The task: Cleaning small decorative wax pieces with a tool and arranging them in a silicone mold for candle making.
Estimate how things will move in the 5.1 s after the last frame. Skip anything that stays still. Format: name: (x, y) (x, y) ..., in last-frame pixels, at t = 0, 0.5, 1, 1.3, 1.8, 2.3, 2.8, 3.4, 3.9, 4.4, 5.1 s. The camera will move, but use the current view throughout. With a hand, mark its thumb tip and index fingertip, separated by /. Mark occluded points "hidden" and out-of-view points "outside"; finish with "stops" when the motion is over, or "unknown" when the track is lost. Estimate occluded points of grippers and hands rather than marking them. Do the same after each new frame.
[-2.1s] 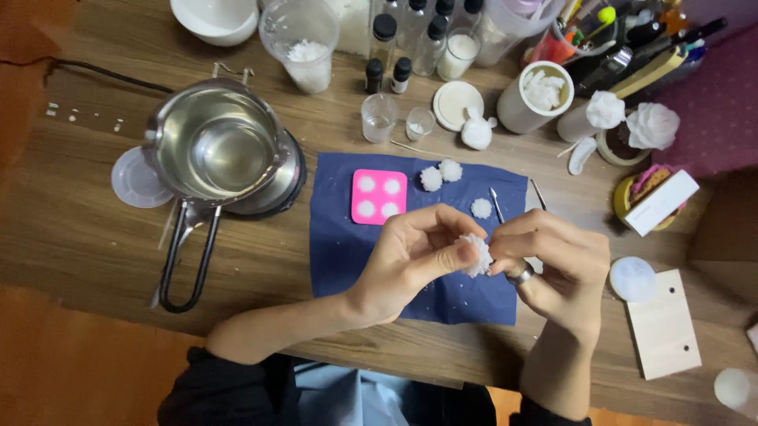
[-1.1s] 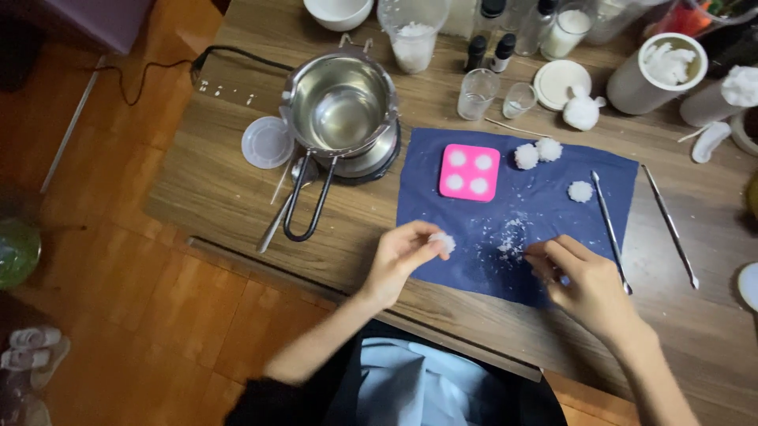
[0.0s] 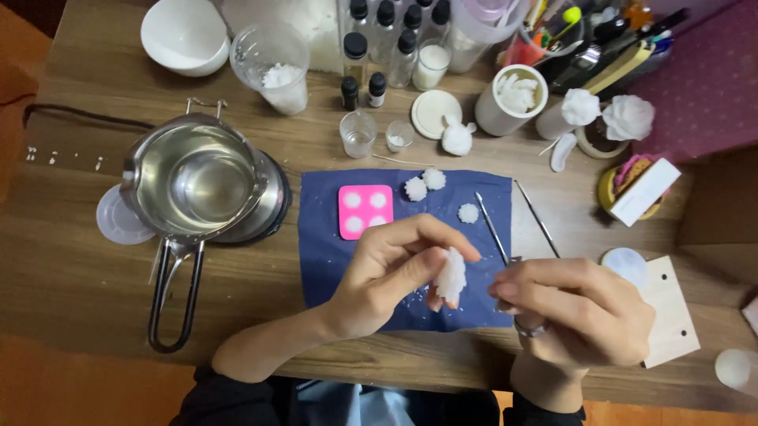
white wax flower: (451, 275) (451, 274) (390, 261) (308, 285) (286, 315) (286, 320) (285, 318) (282, 317) (286, 315) stops
flat metal blade: (515, 265) (523, 282) (505, 271) (484, 301) (490, 330) stops
left hand: (443, 252)/(472, 258) (443, 278)/(473, 260) (394, 259)/(397, 253) (314, 284)/(314, 281) (292, 313)/(288, 319) (294, 313)/(284, 325) (293, 312)/(284, 323) (290, 310)/(285, 319) (291, 311)/(289, 314) (290, 313)/(292, 308) (293, 310)/(295, 301)
right hand: (526, 320)/(510, 288) (526, 315)/(519, 290) (533, 253)/(526, 265) (484, 287)/(488, 284) (503, 313)/(504, 314) (499, 315)/(500, 317) (497, 315)/(498, 318) (493, 315)/(496, 317) (498, 315)/(500, 316) (500, 313)/(501, 314) (495, 316)/(496, 318)

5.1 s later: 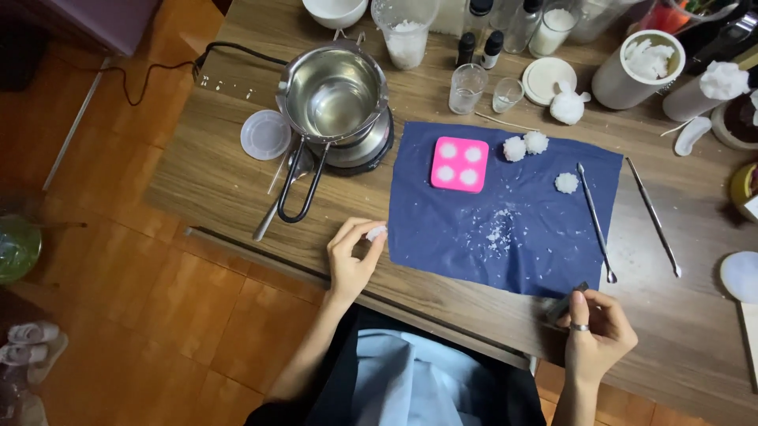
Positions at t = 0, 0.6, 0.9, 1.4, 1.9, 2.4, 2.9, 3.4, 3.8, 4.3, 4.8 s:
flat metal blade: (567, 302) (568, 303) (570, 304) (574, 302) (573, 306) (577, 299) (583, 300) (586, 300) stops
right hand: (578, 292)/(579, 294) (581, 292)/(583, 297) (583, 294)/(586, 298) (587, 293)/(583, 302) (582, 296)/(581, 299) (592, 295)/(583, 297) (600, 297)/(591, 298) stops

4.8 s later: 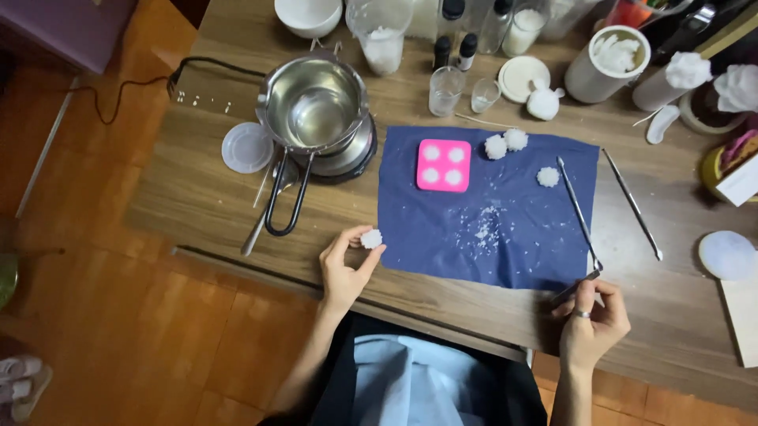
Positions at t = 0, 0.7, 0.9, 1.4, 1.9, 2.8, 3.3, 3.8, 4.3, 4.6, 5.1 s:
white wax flower: (371, 239) (378, 238) (379, 237) (420, 233) (417, 222) (377, 237) (370, 241) (360, 242) (357, 240) (362, 241) (371, 237)
flat metal blade: (577, 288) (576, 283) (575, 285) (581, 270) (532, 274) (555, 295) stops
left hand: (382, 245)/(370, 230) (378, 241)/(375, 235) (377, 241)/(369, 228) (415, 247)/(420, 238) (428, 240)/(414, 216) (386, 245)/(376, 227) stops
right hand: (587, 279)/(580, 290) (590, 279)/(585, 284) (590, 278)/(586, 284) (595, 270)/(593, 272) (533, 264)/(532, 270) (563, 284)/(556, 301) (559, 286)/(552, 303) (562, 288)/(553, 307) (558, 284)/(551, 303) stops

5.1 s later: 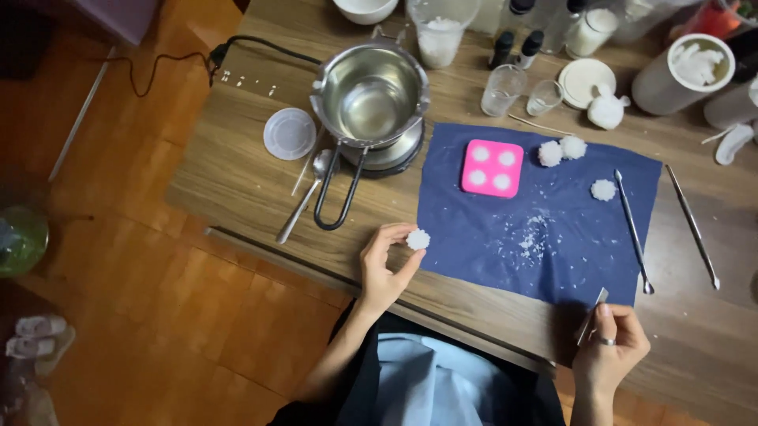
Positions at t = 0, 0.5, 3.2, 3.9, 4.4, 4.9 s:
white wax flower: (418, 239) (416, 239) (484, 207) stops
flat metal blade: (592, 316) (589, 315) (517, 223) stops
left hand: (423, 249)/(414, 229) (423, 248)/(411, 229) (425, 413)/(422, 423) (499, 224)/(500, 212) unknown
right hand: (605, 305)/(594, 319) (596, 307)/(585, 319) outside (545, 232)/(550, 233) unknown

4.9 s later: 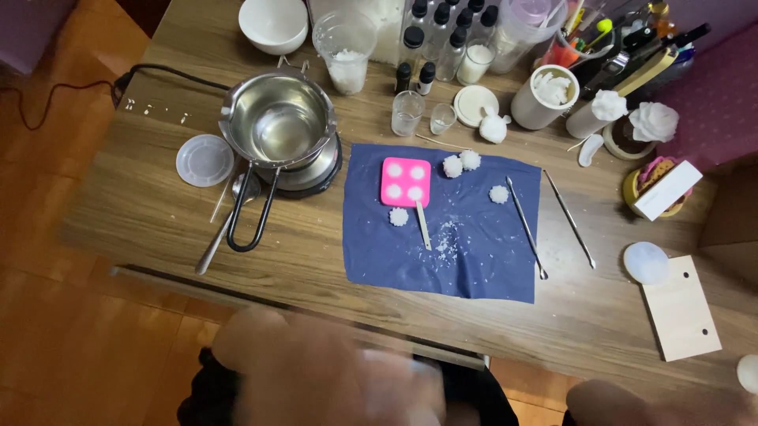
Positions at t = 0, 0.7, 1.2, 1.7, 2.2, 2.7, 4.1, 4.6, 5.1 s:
white wax flower: (399, 217) (399, 217) (428, 190) (493, 142) (491, 166) (487, 175) (496, 185) (496, 192) (491, 196)
flat metal blade: (423, 225) (422, 227) (469, 203) (559, 189) (523, 179) hidden (533, 187) (539, 197) (533, 205)
left hand: (453, 351)/(450, 330) (398, 232)/(390, 216) (434, 205)/(430, 168) (487, 160)/(501, 121) (489, 188)/(487, 141) (493, 194)/(485, 155) (495, 187)/(492, 161) (488, 183)/(492, 177) (484, 185)/(487, 182)

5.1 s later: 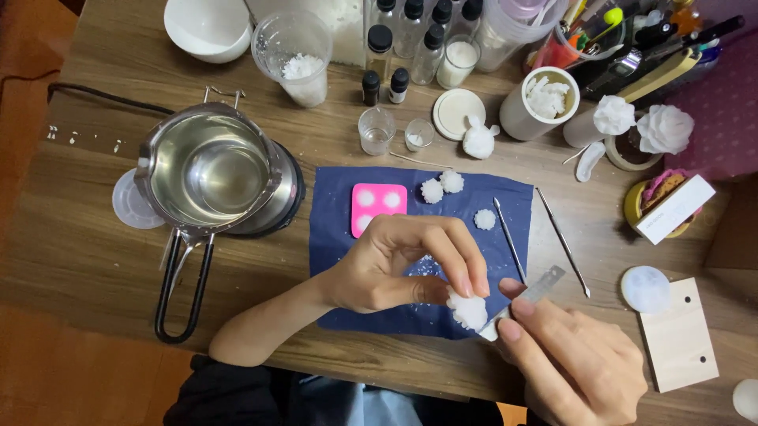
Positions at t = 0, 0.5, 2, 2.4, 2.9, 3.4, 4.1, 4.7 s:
white wax flower: (468, 309) (467, 313) (473, 324) (465, 285) (464, 259) (469, 276) (470, 264) (473, 278)
flat metal blade: (522, 302) (527, 304) (541, 305) (529, 288) hidden hidden (532, 313) hidden
left hand: (458, 298)/(461, 294) (459, 304)/(463, 294) (466, 323)/(471, 309) (462, 279)/(477, 274) (466, 277)/(478, 244) (473, 314)/(476, 254) (472, 286)/(484, 252) (467, 281)/(477, 272)
right hand: (509, 335)/(509, 320) (517, 334)/(516, 325) (528, 327)/(527, 328) (527, 325)/(528, 307) (523, 273)/(516, 266) (523, 291)/(510, 298) (536, 279)/(524, 273) (537, 284)/(545, 278)

